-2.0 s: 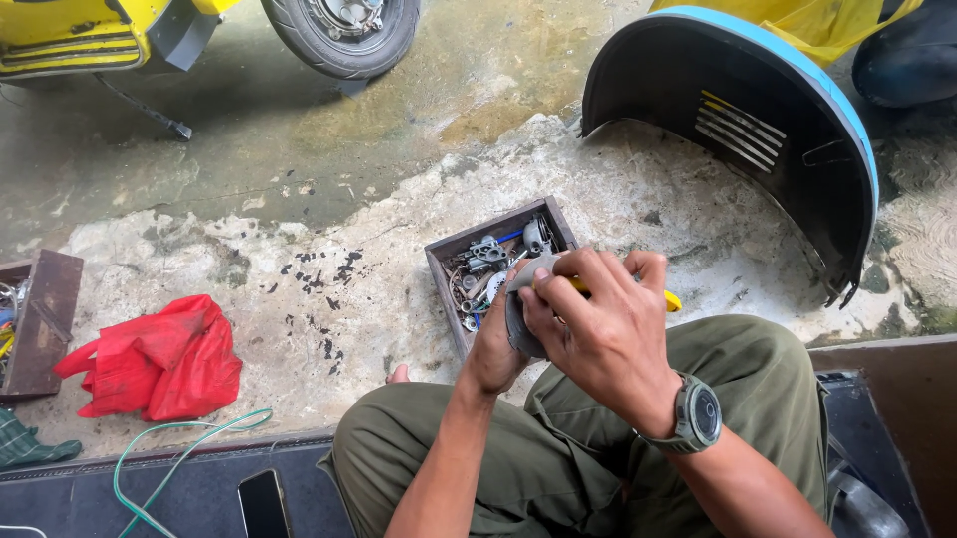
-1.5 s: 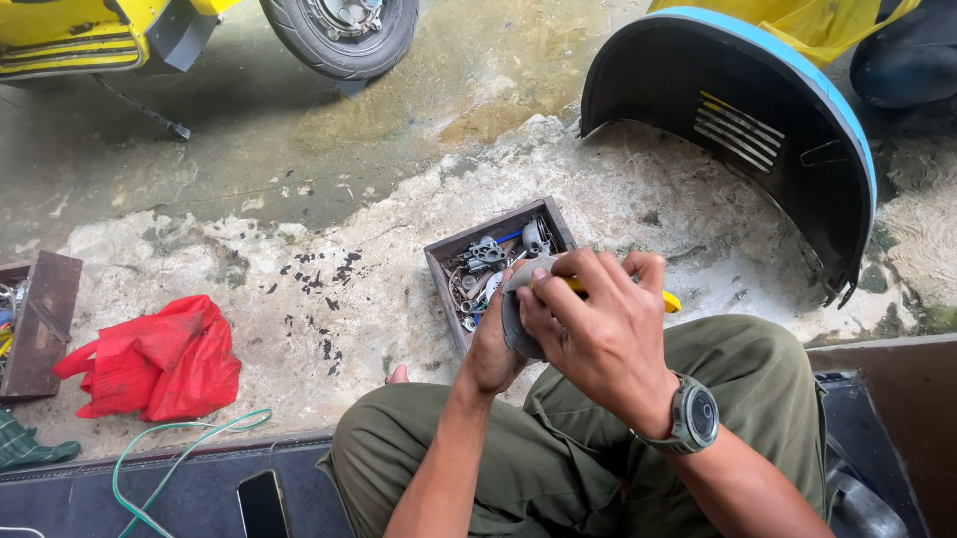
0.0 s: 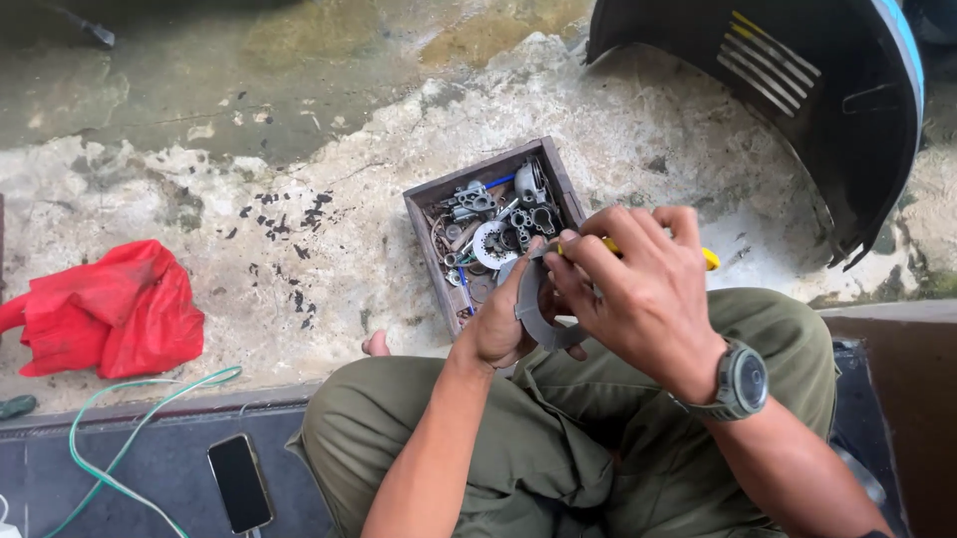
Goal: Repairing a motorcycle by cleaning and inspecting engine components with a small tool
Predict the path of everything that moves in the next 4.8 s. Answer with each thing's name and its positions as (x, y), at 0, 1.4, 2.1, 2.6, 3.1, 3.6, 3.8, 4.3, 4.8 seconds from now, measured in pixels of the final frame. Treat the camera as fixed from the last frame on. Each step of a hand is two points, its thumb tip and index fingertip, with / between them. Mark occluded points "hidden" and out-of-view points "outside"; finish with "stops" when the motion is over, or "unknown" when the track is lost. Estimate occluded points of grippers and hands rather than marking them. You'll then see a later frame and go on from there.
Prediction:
grey metal clutch plate ring: (549, 299) (542, 279) (542, 280) (543, 273) (547, 275) (549, 270) (553, 266) stops
yellow utility knife: (625, 248) (629, 261) (631, 262) (626, 258) (618, 252) (592, 256) (585, 256) (591, 264) (606, 266)
left hand: (537, 240)/(599, 267) (535, 237)/(580, 251) (535, 240)/(574, 253) (532, 238)/(581, 243) (540, 234)/(576, 229) (539, 227)/(575, 221) (535, 223)/(575, 214) (525, 221)/(570, 205) (535, 217)/(588, 229)
right hand: (548, 249)/(575, 257) (544, 257)/(574, 267) (544, 260)/(573, 270) (546, 254)/(572, 263) (555, 243)/(570, 257) (542, 255)/(557, 249) (540, 258)/(552, 244) (535, 270)/(551, 260) (542, 270)/(558, 267)

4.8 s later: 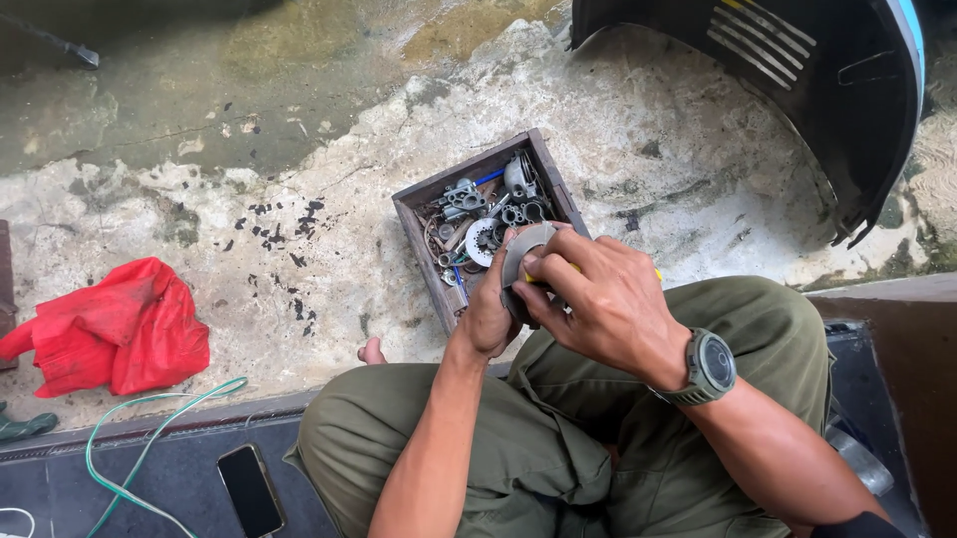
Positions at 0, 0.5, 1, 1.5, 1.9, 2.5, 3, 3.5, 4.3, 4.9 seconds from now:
left hand: (514, 226)/(568, 235) (515, 220)/(560, 245) (510, 219)/(563, 246) (514, 221)/(546, 261) (517, 220)/(542, 265) (512, 223)/(540, 272) (511, 230)/(546, 277) (515, 234)/(556, 270) (516, 250)/(557, 271) (518, 253)/(561, 272)

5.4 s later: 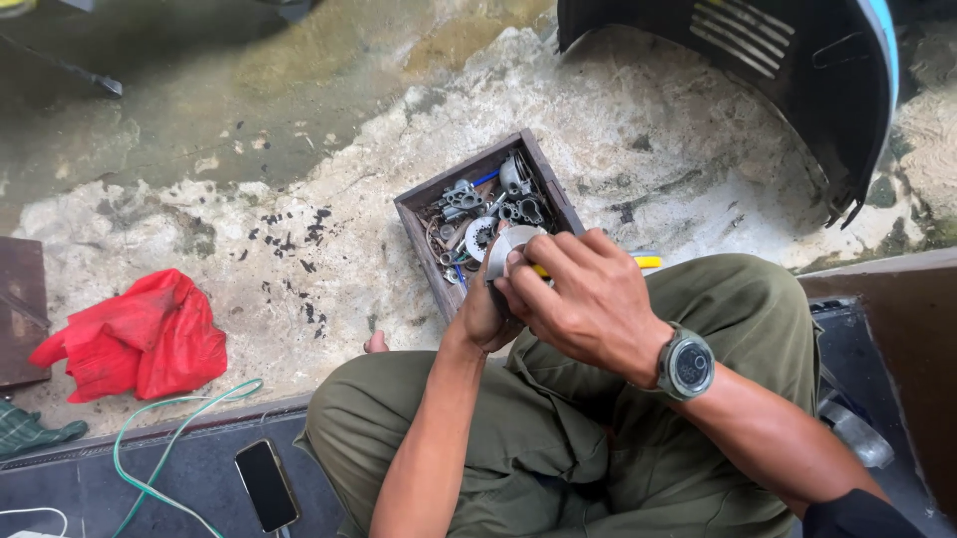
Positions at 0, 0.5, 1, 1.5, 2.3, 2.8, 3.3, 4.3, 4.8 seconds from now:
grey metal clutch plate ring: (511, 269) (532, 331) (518, 364) (510, 324) (495, 302) (494, 295) (497, 301) (488, 302) (481, 302)
yellow utility knife: (580, 266) (666, 300) (646, 322) (578, 340) (521, 320) (513, 310) (511, 313) (514, 313) (521, 304)
left hand: (501, 233)/(544, 252) (494, 277)/(598, 286) (439, 333)/(568, 303) (454, 312)/(512, 289) (447, 281)/(496, 275) (461, 285)/(497, 290) (455, 284)/(496, 289) (448, 293)/(498, 280) (447, 309)/(480, 298)
right hand: (504, 279)/(520, 274) (632, 286)/(635, 268) (642, 299)/(643, 263) (556, 337)/(553, 308) (495, 319)/(506, 310) (488, 310)/(507, 309) (491, 313)/(506, 315) (495, 313)/(509, 308) (499, 302)/(514, 298)

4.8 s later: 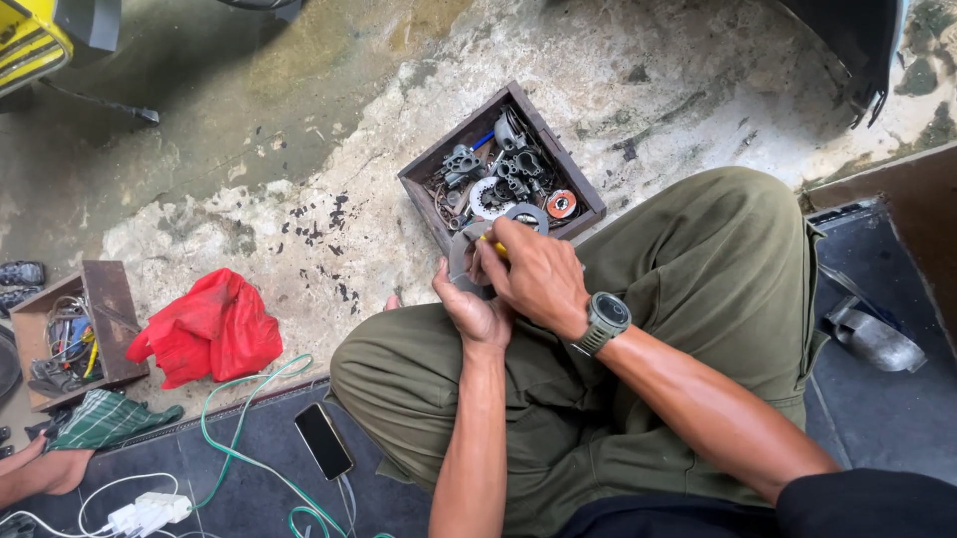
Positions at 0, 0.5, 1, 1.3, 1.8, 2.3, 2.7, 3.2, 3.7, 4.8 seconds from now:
yellow utility knife: (501, 250) (498, 254) (496, 264) (493, 269) (494, 265) (495, 259) (490, 271) (484, 281) (482, 287) (485, 279)
left hand: (444, 268)/(475, 253) (440, 265)/(474, 250) (438, 261)/(473, 244) (439, 254)/(478, 234) (435, 265)/(469, 255) (438, 264)/(472, 250) (439, 261)/(473, 248) (438, 254)/(473, 246) stops
right hand: (479, 250)/(495, 246) (476, 256)/(491, 252) (476, 265)/(490, 263) (473, 269)/(489, 268) (476, 268)/(490, 264) (473, 263)/(490, 256) (472, 275)/(490, 269) (467, 285)/(483, 278) (465, 291)/(489, 290) (468, 282)/(486, 278)

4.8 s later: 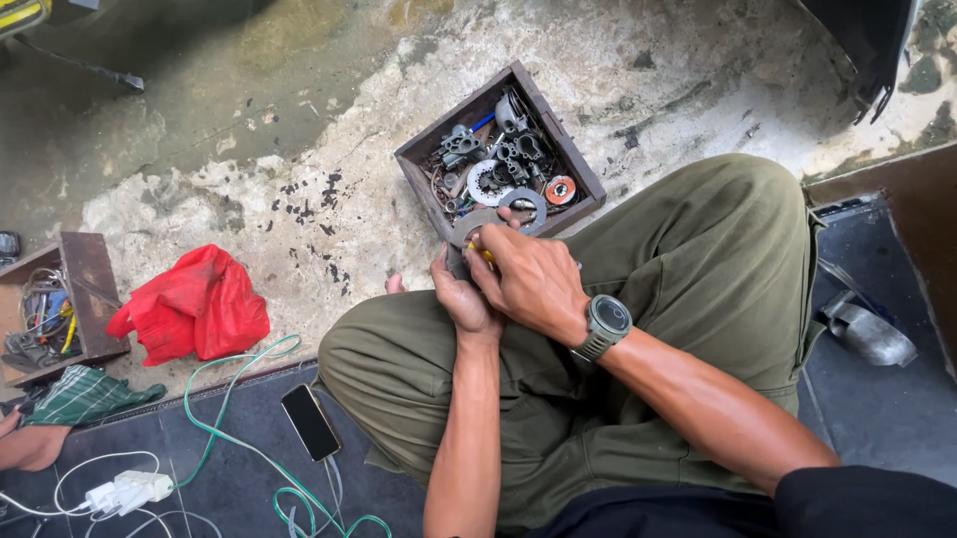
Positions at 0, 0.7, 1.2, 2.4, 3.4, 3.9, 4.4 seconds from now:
left hand: (438, 223)/(473, 227) (438, 216)/(472, 226) (440, 222)/(475, 224) (443, 224)/(475, 225) (427, 245)/(461, 233) stops

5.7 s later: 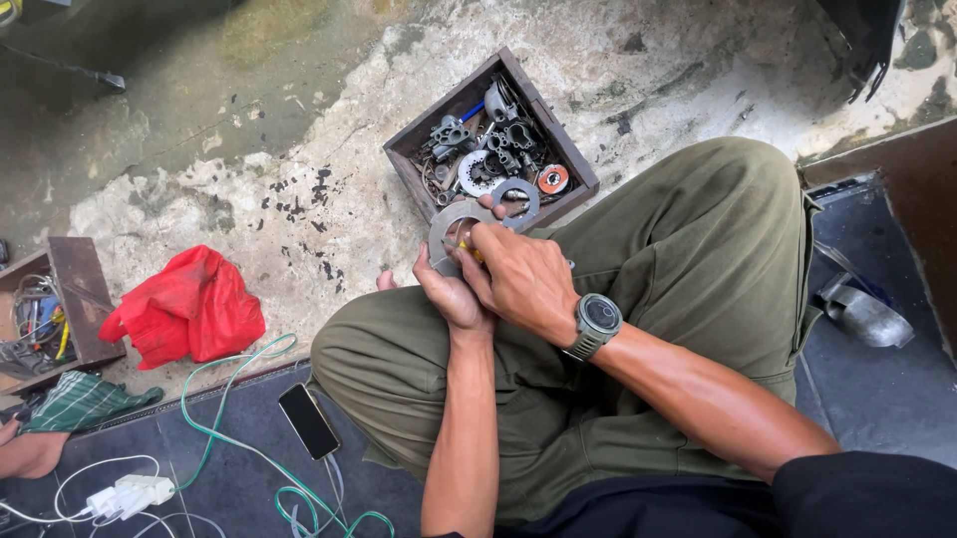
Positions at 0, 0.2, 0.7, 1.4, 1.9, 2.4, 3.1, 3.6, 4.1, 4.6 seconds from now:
yellow utility knife: (471, 244) (470, 239) (472, 235) (479, 240) (487, 235) (487, 234) (491, 236) (487, 240) (496, 235) (496, 235)
left hand: (410, 232)/(470, 202) (417, 234)/(468, 213) (412, 235)/(461, 227) (407, 237)/(469, 212) (417, 238)/(456, 218) (426, 235)/(466, 210) (423, 248)/(459, 229) (406, 240)/(459, 219) (421, 244)/(470, 211) (422, 248)/(471, 216)
right hand: (460, 258)/(479, 253) (458, 253)/(478, 251) (462, 249)/(481, 247) (463, 249)/(479, 244) (469, 240)/(490, 237) (469, 239)/(490, 234) (472, 238)/(492, 234) (470, 244)/(491, 242) (473, 237)/(493, 233) (475, 234)/(495, 233)

